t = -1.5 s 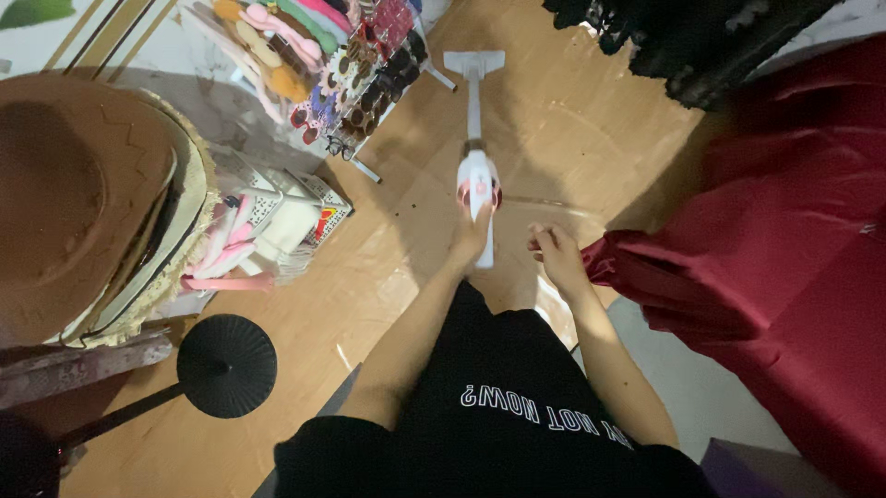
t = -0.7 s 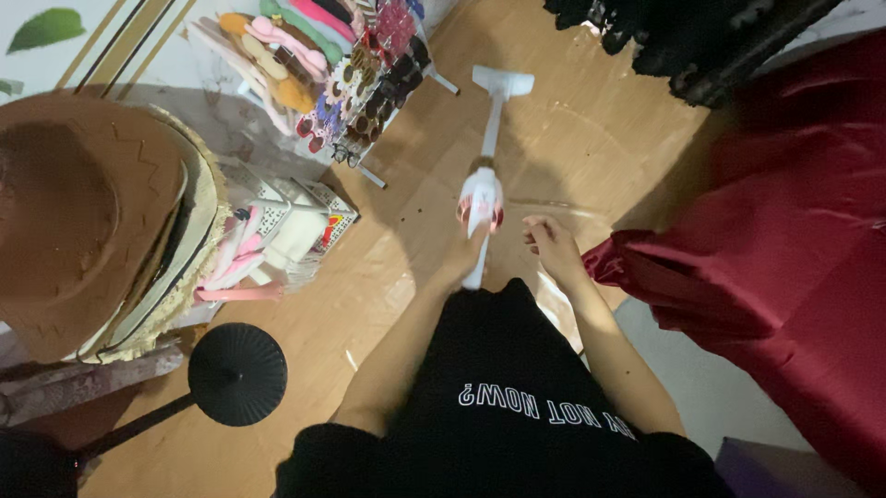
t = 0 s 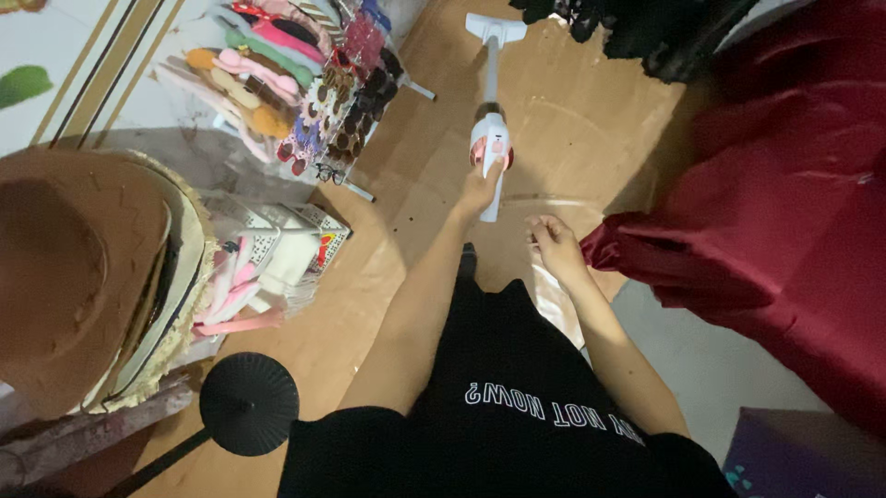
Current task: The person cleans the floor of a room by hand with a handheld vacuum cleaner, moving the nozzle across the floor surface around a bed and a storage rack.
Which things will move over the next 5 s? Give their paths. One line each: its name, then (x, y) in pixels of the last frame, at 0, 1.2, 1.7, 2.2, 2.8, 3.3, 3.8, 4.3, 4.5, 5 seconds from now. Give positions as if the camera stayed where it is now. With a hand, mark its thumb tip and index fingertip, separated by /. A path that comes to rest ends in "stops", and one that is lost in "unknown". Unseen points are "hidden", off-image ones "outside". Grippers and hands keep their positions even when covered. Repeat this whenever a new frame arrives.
white stick vacuum cleaner: (491, 130) (518, 154) (524, 177) (550, 148) (558, 171) (598, 170) (611, 186) (637, 186) (623, 218) (661, 200)
left hand: (499, 161)/(492, 157) (517, 182)/(519, 194) (516, 204)/(516, 220) (547, 173)/(547, 190) (545, 193)/(541, 206) (587, 200)/(582, 213) (602, 204)/(592, 227) (627, 209)/(618, 229) (607, 234)/(594, 259) (645, 219)/(634, 238)
right hand: (534, 222)/(526, 224) (536, 229)/(530, 236) (541, 224)/(534, 231) (548, 229)/(541, 234) (551, 229)/(543, 230) (589, 240)/(580, 240) (603, 245)/(594, 249) (616, 264)/(607, 262) (618, 263)/(607, 265) (618, 269)/(610, 269)

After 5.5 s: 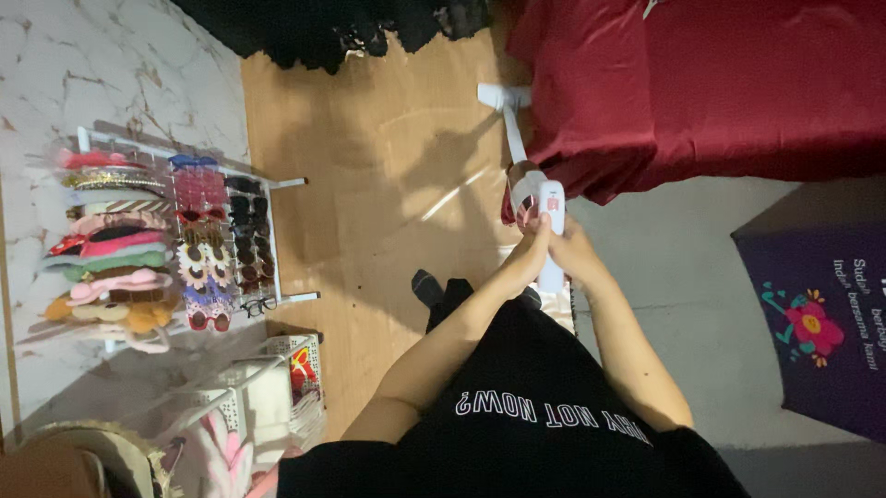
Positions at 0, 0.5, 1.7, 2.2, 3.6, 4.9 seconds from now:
white stick vacuum cleaner: (530, 190) (538, 121) (520, 112) (401, 178) (284, 93) (274, 67)
left hand: (543, 212)/(550, 209) (503, 120)/(507, 128) (507, 139)/(492, 105) (375, 174)/(392, 177) (302, 181)/(325, 174) (314, 161)/(335, 157)
right hand: (535, 223)/(531, 218) (547, 88)/(535, 103) (524, 76)/(513, 97) (398, 192)/(384, 186) (304, 109)/(313, 109) (297, 92)/(304, 93)

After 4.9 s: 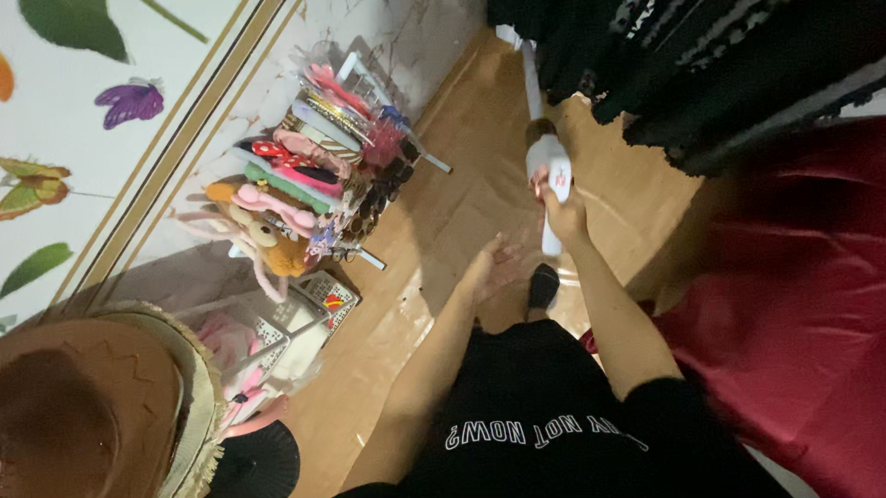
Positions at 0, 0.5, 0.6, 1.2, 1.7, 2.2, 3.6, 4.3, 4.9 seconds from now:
white stick vacuum cleaner: (547, 154) (545, 155) (542, 179) (534, 172) (505, 238) (480, 253) (454, 264) (457, 283) (473, 277)
left hand: (499, 238)/(513, 241) (504, 239)/(517, 242) (503, 243)/(514, 242) (487, 251)/(498, 248) (474, 267)/(488, 269) (442, 297)/(456, 295) (441, 288)/(456, 287) (446, 293)/(456, 294) (459, 296)/(471, 298)
right hand: (545, 188)/(547, 189) (542, 181)/(540, 184) (541, 209)/(537, 210) (530, 197)/(528, 207) (506, 270)/(506, 278) (480, 284)/(480, 291) (458, 295)/(463, 303) (468, 314)/(474, 313) (476, 308)/(482, 312)

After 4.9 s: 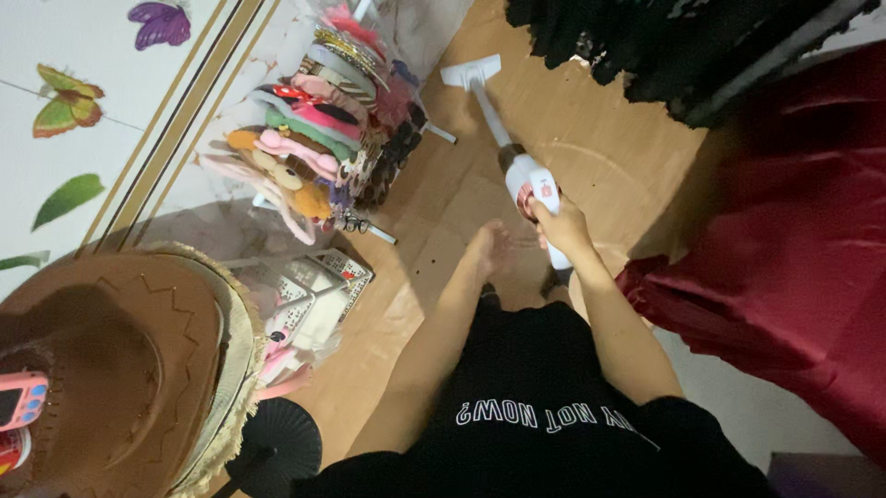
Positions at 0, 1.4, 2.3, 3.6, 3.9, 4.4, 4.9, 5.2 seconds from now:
white stick vacuum cleaner: (525, 174) (577, 177) (598, 114) (583, 146) (582, 138) (553, 155) (550, 116) (546, 154)
left hand: (499, 222)/(509, 227) (522, 202)/(528, 208) (547, 175)/(552, 179) (527, 199)/(536, 201) (524, 205)/(531, 208) (514, 199)/(525, 205) (520, 203)/(523, 203) (551, 205)/(547, 199)
right hand: (531, 203)/(536, 210) (588, 204)/(588, 211) (601, 146)/(599, 146) (579, 180)/(579, 189) (575, 173)/(576, 181) (550, 194)/(551, 199) (543, 150)/(545, 158) (561, 168)/(542, 189)

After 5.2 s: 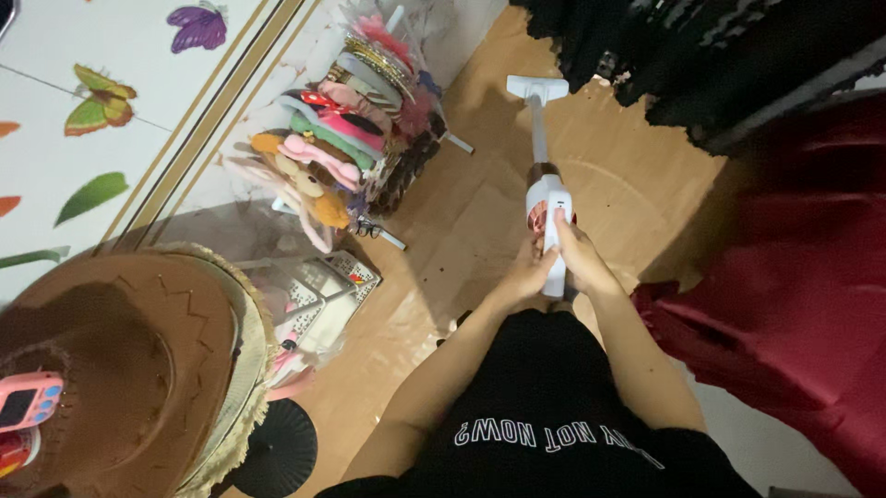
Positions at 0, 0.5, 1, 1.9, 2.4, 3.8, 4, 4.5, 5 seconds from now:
white stick vacuum cleaner: (548, 195) (532, 162) (534, 197) (525, 237) (529, 199) (500, 214) (497, 240) (491, 191) (507, 195)
left hand: (550, 246)/(547, 238) (533, 211)/(536, 230) (548, 227)/(560, 235) (549, 265)/(551, 264) (552, 219)/(533, 209) (521, 235)/(506, 225) (511, 263)/(514, 263) (495, 206)/(506, 224) (505, 213)/(516, 232)
right hand: (561, 213)/(541, 231) (567, 233)/(562, 231) (573, 230)/(566, 233) (564, 261)/(558, 260) (588, 302)/(581, 300) (564, 291)/(559, 291) (553, 281)/(550, 281) (530, 258)/(530, 255) (533, 242)/(534, 246)

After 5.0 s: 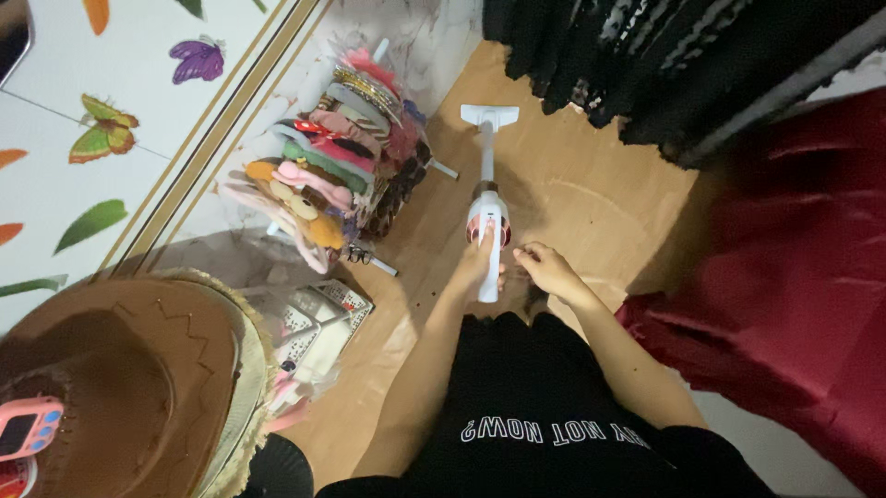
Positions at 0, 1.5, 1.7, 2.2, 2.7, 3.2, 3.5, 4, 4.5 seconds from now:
white stick vacuum cleaner: (489, 210) (528, 103) (532, 121) (540, 162) (537, 150) (539, 127) (536, 164) (543, 161) (550, 173)
left hand: (488, 227)/(500, 245) (531, 126)/(532, 150) (534, 140)/(538, 167) (540, 183)/(547, 200) (543, 168)/(545, 192) (547, 138)/(546, 157) (542, 179)/(549, 205) (537, 171)/(535, 173) (495, 204)/(507, 216)
right hand: (518, 254)/(519, 258) (564, 204)/(562, 213) (558, 205)/(555, 214) (555, 217)/(554, 223) (572, 225)/(568, 230) (561, 213)/(558, 219) (568, 199)/(561, 207) (551, 187)/(553, 187) (552, 196)/(555, 199)

